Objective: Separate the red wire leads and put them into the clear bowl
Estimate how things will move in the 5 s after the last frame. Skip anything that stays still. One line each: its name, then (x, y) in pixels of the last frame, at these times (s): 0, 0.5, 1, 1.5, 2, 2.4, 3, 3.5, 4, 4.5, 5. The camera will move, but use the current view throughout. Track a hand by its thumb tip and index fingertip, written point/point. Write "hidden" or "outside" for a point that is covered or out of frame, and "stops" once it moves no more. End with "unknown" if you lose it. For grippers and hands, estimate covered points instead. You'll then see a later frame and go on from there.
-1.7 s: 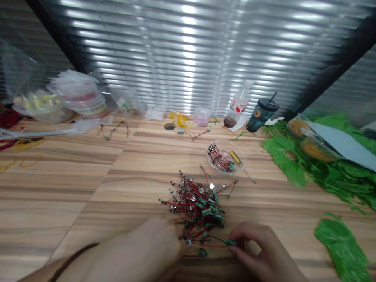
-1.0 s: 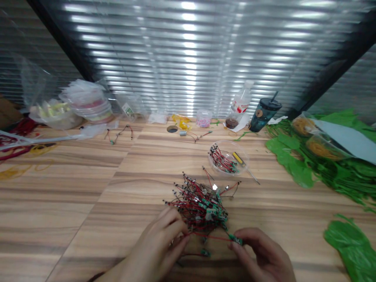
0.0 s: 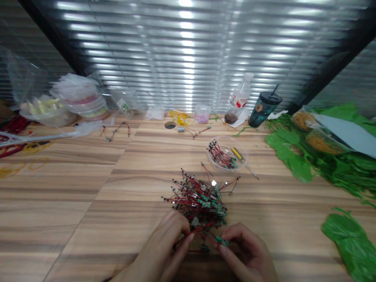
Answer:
red wire lead with green circuit board: (208, 233) (213, 224) (211, 239) (214, 244) (253, 163) (235, 137) (231, 135) (227, 150) (225, 151) (225, 149) hidden
left hand: (187, 238)/(189, 242) (185, 242)/(183, 248) (185, 241)/(185, 245) (175, 216)/(176, 220) (175, 212)/(178, 215) (182, 200)/(184, 190) (215, 137)/(214, 138) (214, 141)/(216, 141) (215, 140)/(216, 142) (217, 136)/(219, 137) (210, 130)/(210, 129)
right hand: (222, 244)/(223, 246) (234, 238)/(235, 235) (231, 255)/(233, 249) (240, 256)/(242, 248) (269, 179)/(273, 176) (253, 141)/(258, 139) (248, 137)/(251, 137) (243, 156)/(242, 157) (239, 158)/(237, 157) (236, 157)/(235, 158) (236, 155)/(235, 150)

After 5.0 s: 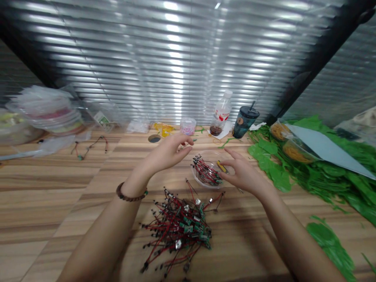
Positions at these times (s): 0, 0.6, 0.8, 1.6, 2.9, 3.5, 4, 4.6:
red wire lead with green circuit board: hidden hidden (175, 212) (213, 159) hidden hidden hidden hidden
red wire lead with green circuit board: hidden hidden hidden hidden hidden (178, 265) (182, 249) (222, 201)
left hand: (191, 148)/(193, 146) (176, 159)/(178, 154) (176, 160)/(178, 156) (198, 155)/(201, 154) (190, 148)/(191, 145) (190, 149)/(192, 148) (197, 161)/(199, 159) (193, 226)/(193, 216)
right hand: (220, 171)/(219, 166) (185, 218)/(177, 218) (185, 213)/(181, 216) (230, 170)/(228, 167) (190, 241)/(187, 235) (201, 266)/(194, 270) (199, 248)/(195, 246) (240, 211)/(239, 209)

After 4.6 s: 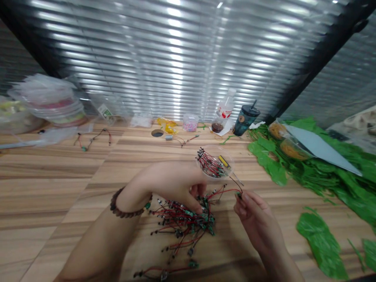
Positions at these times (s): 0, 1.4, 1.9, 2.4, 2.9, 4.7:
red wire lead with green circuit board: (226, 189) (214, 154) (214, 155) hidden hidden hidden
red wire lead with green circuit board: hidden hidden hidden hidden (190, 218) (209, 226)
left hand: (203, 208)/(201, 201) (208, 145)/(204, 152) (207, 145)/(204, 153) (203, 145)/(204, 140) (203, 150)/(204, 148) (178, 237)/(190, 235)
right hand: (244, 197)/(242, 196) (225, 160)/(224, 160) (222, 163)/(220, 162) (220, 177)/(217, 174) (200, 229)/(200, 224) (224, 236)/(223, 237)

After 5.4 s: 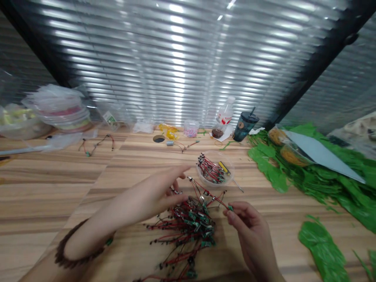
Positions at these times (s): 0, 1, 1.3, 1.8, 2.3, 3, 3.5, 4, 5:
red wire lead with green circuit board: (213, 197) (216, 163) (215, 164) (215, 163) (214, 160) (213, 165) hidden hidden hidden
left hand: (187, 195)/(189, 171) (204, 155)/(205, 156) (204, 156)/(205, 157) (205, 155)/(204, 157) (206, 151)/(205, 153) (205, 155)/(204, 157) (201, 155)/(201, 157) (202, 156)/(203, 159) (206, 169)/(205, 170)
right hand: (227, 214)/(229, 209) (227, 171)/(225, 167) (226, 172)/(223, 169) (229, 169)/(224, 170) (228, 168)/(225, 170) (227, 169)/(227, 163) (242, 170)/(240, 166) (244, 181)/(243, 179) (219, 211)/(216, 207)

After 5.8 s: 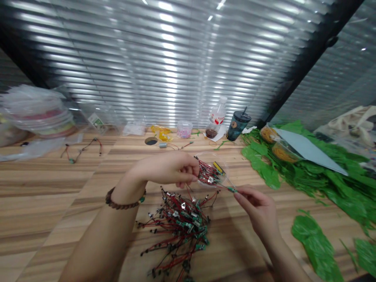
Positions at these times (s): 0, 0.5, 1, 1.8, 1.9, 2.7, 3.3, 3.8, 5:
red wire lead with green circuit board: (217, 183) (211, 159) (208, 165) hidden hidden hidden hidden hidden hidden
red wire lead with green circuit board: hidden hidden hidden (197, 217) (196, 218) (220, 172) (210, 155) (209, 160) (211, 160)
left hand: (196, 180)/(193, 183) (202, 151)/(200, 154) (201, 157)/(198, 159) (196, 155)/(195, 158) (197, 156)/(195, 158) (207, 163)/(210, 167) (202, 149)/(201, 152) (199, 154)/(199, 156) (202, 154)/(208, 154)
right hand: (234, 192)/(233, 191) (222, 168)/(221, 169) (220, 170)/(218, 169) (210, 221)/(207, 226) (211, 223)/(204, 225) (231, 183)/(229, 181) (220, 166)/(217, 168) (222, 161)/(221, 164) (221, 167)/(219, 170)

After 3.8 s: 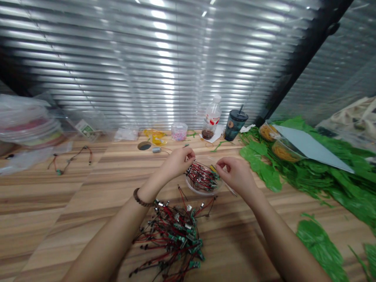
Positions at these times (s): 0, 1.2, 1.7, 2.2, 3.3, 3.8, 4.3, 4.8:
red wire lead with green circuit board: hidden hidden (191, 204) (205, 215) (237, 221) (213, 205) (213, 158) (203, 157)
left hand: (193, 159)/(194, 161) (196, 159)/(202, 158) (180, 148)/(186, 144) (188, 193)/(191, 201) unknown
right hand: (218, 166)/(217, 169) (216, 174)/(214, 177) (207, 213)/(200, 215) (222, 231)/(218, 238) (236, 221)/(235, 207) (211, 205)/(209, 211) (222, 174)/(215, 168) (214, 166)/(212, 166)

